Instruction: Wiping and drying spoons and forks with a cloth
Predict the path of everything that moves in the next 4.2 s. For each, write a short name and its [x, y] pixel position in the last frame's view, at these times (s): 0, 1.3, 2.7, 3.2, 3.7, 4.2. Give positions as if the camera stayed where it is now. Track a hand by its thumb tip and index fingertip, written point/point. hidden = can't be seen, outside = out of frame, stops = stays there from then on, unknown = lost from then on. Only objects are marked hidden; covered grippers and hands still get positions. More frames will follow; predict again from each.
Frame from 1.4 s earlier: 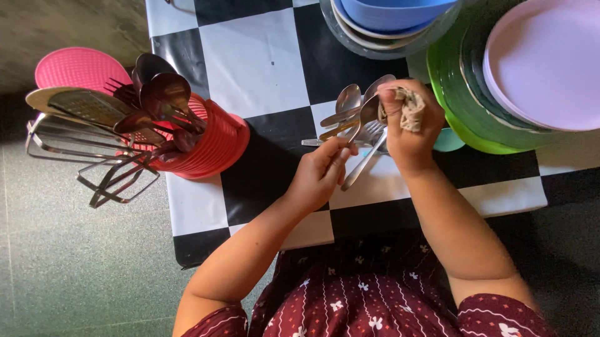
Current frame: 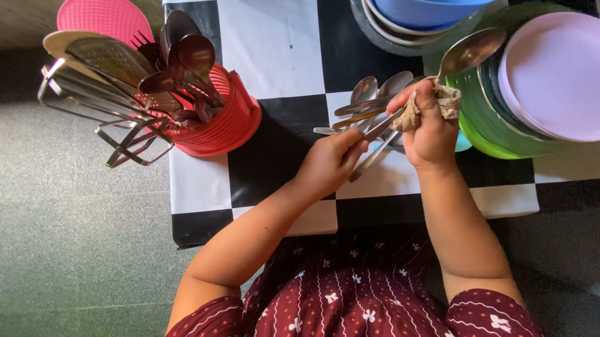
beige cloth: [427, 105] [371, 170] [434, 121] [434, 135] [486, 132] [404, 158]
large steel spoon: [427, 92] [355, 108] [400, 136] [400, 148] [400, 141] hidden
left hand: [366, 145]/[361, 145] [358, 122]/[372, 131] [390, 155]/[391, 163] [388, 164]/[389, 171] [387, 158]/[388, 163] [381, 161]/[387, 161]
right hand: [429, 85]/[413, 99] [348, 172]/[343, 171] [413, 131]/[428, 108] [413, 142]/[416, 128] [493, 120]/[484, 117] [407, 149]/[422, 127]

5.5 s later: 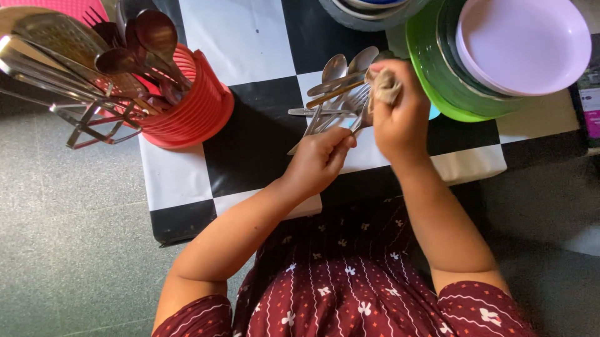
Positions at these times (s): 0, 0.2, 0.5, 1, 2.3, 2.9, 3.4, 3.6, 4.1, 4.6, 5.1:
beige cloth: [384, 88] [351, 125] [372, 96] [355, 118] [429, 106] [416, 125] [403, 122] [368, 138] [361, 154] stops
large steel spoon: [358, 122] [358, 122] [358, 123] hidden [405, 95] [416, 99] [392, 94] [358, 107] [346, 135] [250, 72] outside
left hand: [349, 142]/[351, 145] [348, 141]/[350, 140] [351, 140]/[352, 143] [346, 141]/[346, 148] [360, 150]/[352, 118] [369, 153]/[361, 171] [376, 141]/[370, 99] [363, 106]/[369, 108] [356, 113]/[366, 101] outside outside
right hand: [377, 84]/[376, 69] [355, 110]/[356, 94] [367, 86]/[369, 67] [356, 104]/[361, 84] [443, 76]/[418, 71] [424, 92]/[403, 108] [378, 121]/[372, 130] [346, 141]/[344, 143] [333, 160]/[338, 165] [333, 154]/[342, 161] [332, 155]/[343, 161]

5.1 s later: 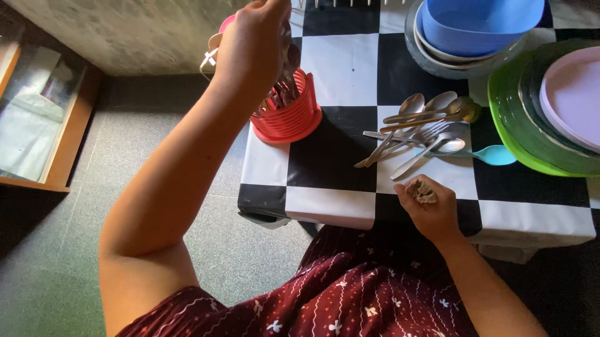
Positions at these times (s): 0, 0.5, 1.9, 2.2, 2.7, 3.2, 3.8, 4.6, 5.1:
beige cloth: [421, 192] [418, 193] [518, 175] [515, 122] [488, 131] [501, 129] [464, 138] [492, 137] [510, 136]
long steel spoon: [429, 114] [429, 114] [430, 113] [455, 143] [453, 138] [454, 141] [455, 163] [462, 166] [439, 126]
left hand: [285, 30]/[286, 9] [278, 49]/[280, 36] [414, 126]/[411, 141] [452, 161]/[453, 173] [443, 159]/[438, 175] [444, 159]/[438, 176] [449, 174]/[439, 188] [447, 182]/[442, 190] [436, 152]/[438, 162]
right hand: [396, 188]/[406, 196] [396, 189]/[405, 195] [518, 186]/[542, 144] [472, 141]/[495, 115] [477, 125]/[480, 107] [486, 123]/[491, 119] [460, 134]/[468, 131] [473, 127]/[485, 138] [546, 114]/[519, 111]

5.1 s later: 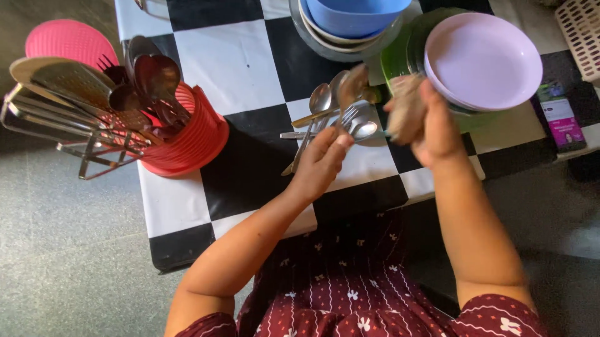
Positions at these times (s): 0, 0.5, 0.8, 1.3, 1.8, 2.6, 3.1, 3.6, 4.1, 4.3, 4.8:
beige cloth: [406, 109] [368, 136] [373, 134] [369, 135] [355, 143] [365, 125] [369, 116] [385, 112] [397, 112] [366, 125] [373, 127]
long steel spoon: [342, 112] [331, 111] [341, 115] [349, 119] [333, 109] hidden hidden [361, 128] [376, 120] [367, 107] [375, 109]
left hand: [346, 139]/[350, 148] [348, 138]/[348, 129] [353, 142]/[354, 135] [353, 143]/[357, 143] [338, 129]/[343, 131] [356, 152]/[365, 147] [352, 152]/[362, 140] [351, 150]/[361, 141] [356, 149]/[363, 156] [350, 145]/[354, 156] [355, 150]/[359, 162]
right hand: [433, 83]/[408, 82] [380, 139]/[381, 105] [386, 138]/[401, 89] [389, 137]/[394, 101] [370, 153]/[389, 130] [366, 134]/[359, 112] [360, 139]/[359, 111] [394, 98]/[396, 81] [396, 98]/[393, 93] [373, 112]/[363, 102] [379, 110]/[370, 113]

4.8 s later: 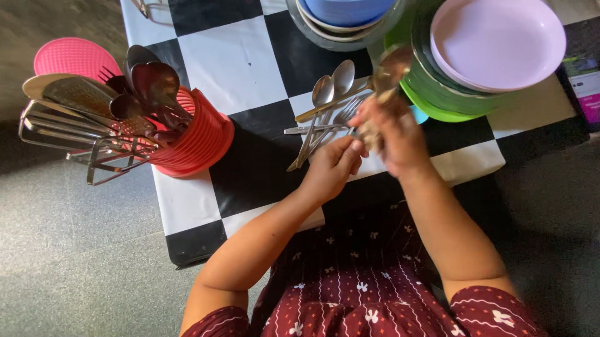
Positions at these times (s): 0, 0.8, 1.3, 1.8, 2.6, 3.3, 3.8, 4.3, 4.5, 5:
beige cloth: [375, 120] [359, 123] [370, 121] [349, 152] [359, 157] [341, 190] stops
long steel spoon: [377, 101] [367, 102] [376, 96] [335, 110] [356, 103] [261, 79] [143, 50] hidden hidden hidden
left hand: [359, 144]/[364, 157] [352, 145]/[357, 153] [362, 151]/[364, 160] [339, 107]/[352, 104] [358, 103]/[367, 96] [144, 26]/outside outside [141, 47]/[138, 40] [146, 60]/[144, 41] [301, 100]/[299, 94]
right hand: [380, 102]/[371, 106] [351, 121]/[345, 118] [364, 112]/[360, 120] [339, 157]/[340, 160] [341, 147]/[344, 152] [329, 184]/[328, 191] [325, 189]/[328, 194] [325, 193]/[326, 192] [323, 194]/[325, 192] [325, 188]/[324, 186]

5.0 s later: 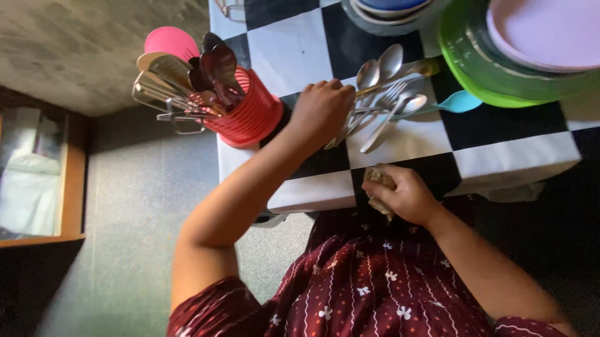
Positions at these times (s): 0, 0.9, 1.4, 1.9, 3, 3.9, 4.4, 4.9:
beige cloth: [380, 189] [447, 109] [453, 124] [456, 133] [470, 152] [480, 151] [480, 144] [437, 160]
gold spoon: [394, 80] [395, 117] [410, 150] [413, 154] [424, 173] [434, 172] [431, 163] [436, 150]
left hand: [348, 103]/[348, 97] [380, 143]/[387, 141] [393, 171]/[401, 160] [397, 174]/[407, 163] [415, 182]/[422, 169] [421, 186]/[433, 177] [416, 180]/[421, 179] [414, 180]/[420, 185]
right hand: [366, 187]/[368, 185] [472, 108]/[448, 91] [448, 112]/[450, 108] [447, 125]/[446, 121] [481, 139]/[470, 136] [484, 133]/[474, 133] [481, 123]/[469, 128] [444, 135]/[431, 143]

